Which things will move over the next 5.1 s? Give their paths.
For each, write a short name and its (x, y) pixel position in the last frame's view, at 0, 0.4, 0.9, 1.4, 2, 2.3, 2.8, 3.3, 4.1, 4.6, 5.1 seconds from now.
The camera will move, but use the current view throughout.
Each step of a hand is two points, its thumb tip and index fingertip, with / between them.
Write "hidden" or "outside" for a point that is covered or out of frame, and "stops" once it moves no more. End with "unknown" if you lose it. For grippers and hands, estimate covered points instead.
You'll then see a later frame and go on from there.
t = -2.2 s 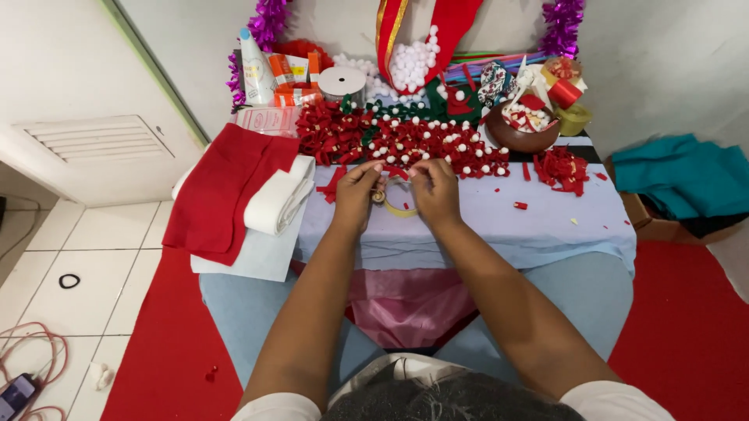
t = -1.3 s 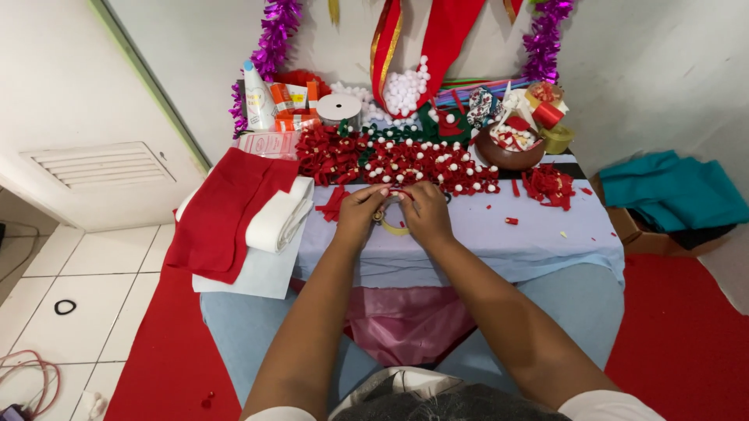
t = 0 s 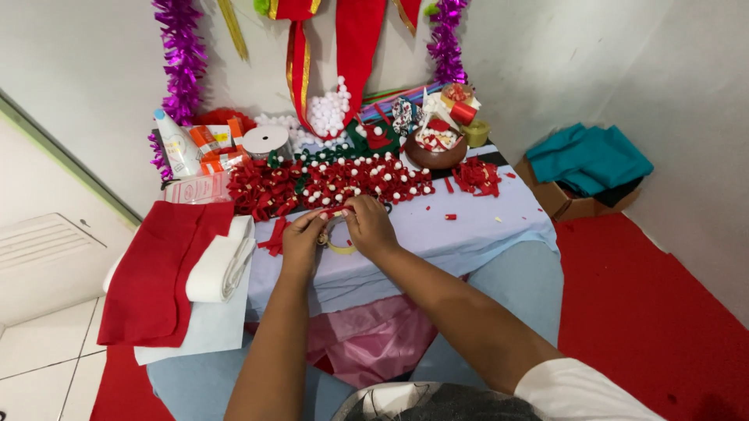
left hand: (325, 215)/(325, 210) (325, 216)/(324, 210) (326, 214)/(325, 210) (315, 211)/(315, 206) (311, 212)/(312, 208) (316, 213)/(317, 208) (321, 216)/(324, 212) (324, 216)/(326, 212) (334, 221)/(334, 211) stops
right hand: (343, 211)/(345, 207) (343, 210)/(345, 209) (343, 208)/(341, 207) (335, 220)/(340, 213) (362, 205)/(359, 207) (359, 211)/(360, 213) (357, 215)/(359, 216) (349, 215)/(349, 190) (341, 223)/(336, 201) stops

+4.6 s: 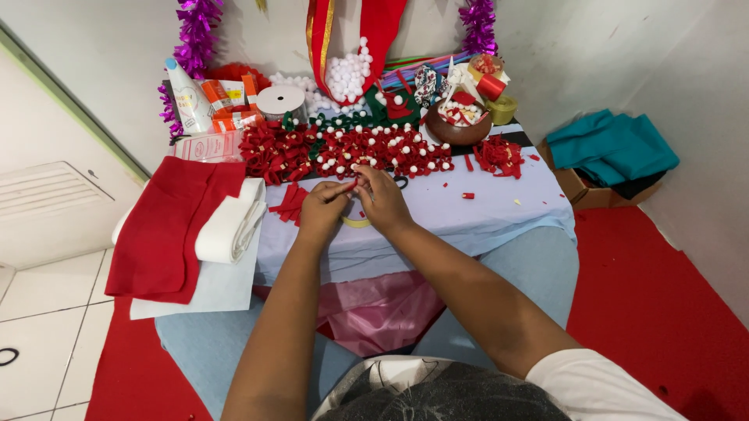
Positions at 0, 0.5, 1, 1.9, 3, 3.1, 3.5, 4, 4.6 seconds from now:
right hand: (357, 188)/(355, 168) (353, 190)/(353, 168) (357, 186)/(354, 166) (356, 190)/(352, 169) (356, 188)/(351, 170) (356, 189)/(351, 172) (359, 185)/(355, 169) (356, 187)/(352, 172) (355, 186)/(351, 184)

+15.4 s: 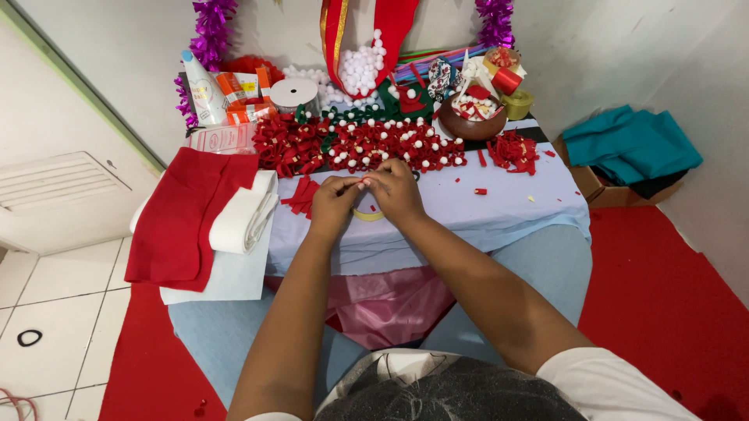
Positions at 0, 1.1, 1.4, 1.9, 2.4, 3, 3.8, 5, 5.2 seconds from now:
small red felt strip: (364, 181) (343, 171) (339, 170) (338, 173) (344, 186) (343, 186) hidden (365, 184) (368, 184)
roll of yellowish tape: (369, 206) (366, 199) (366, 197) (372, 195) (372, 195) (371, 195) (364, 190) (370, 202) (370, 202)
left hand: (362, 190)/(361, 181) (341, 177)/(343, 173) (337, 177)/(339, 172) (338, 178)/(337, 177) (334, 181)/(314, 165) (331, 189)/(324, 170) (364, 196)/(360, 165) (364, 192)/(365, 187) (366, 194)/(368, 199)
right hand: (364, 179)/(365, 178) (362, 197)/(362, 170) (378, 195)/(364, 176) (383, 190)/(374, 176) (380, 187)/(372, 175) (378, 185)/(371, 176) (368, 188)/(358, 174) (371, 178)/(360, 176) (373, 177)/(364, 178)

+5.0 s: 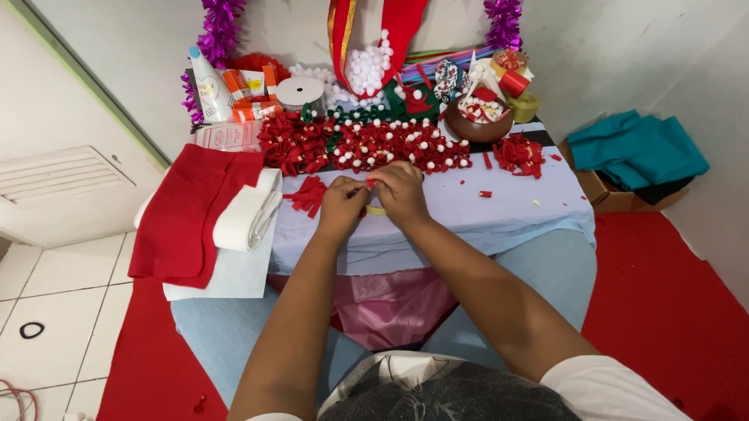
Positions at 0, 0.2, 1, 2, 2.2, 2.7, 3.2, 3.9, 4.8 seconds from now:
right hand: (375, 178)/(364, 176) (378, 177)/(369, 178) (362, 192)/(362, 188) (367, 182)/(375, 182) (363, 187)/(372, 179) (375, 180)/(372, 180) (378, 173)/(375, 176) (391, 176)/(393, 171) (389, 176)/(388, 176)

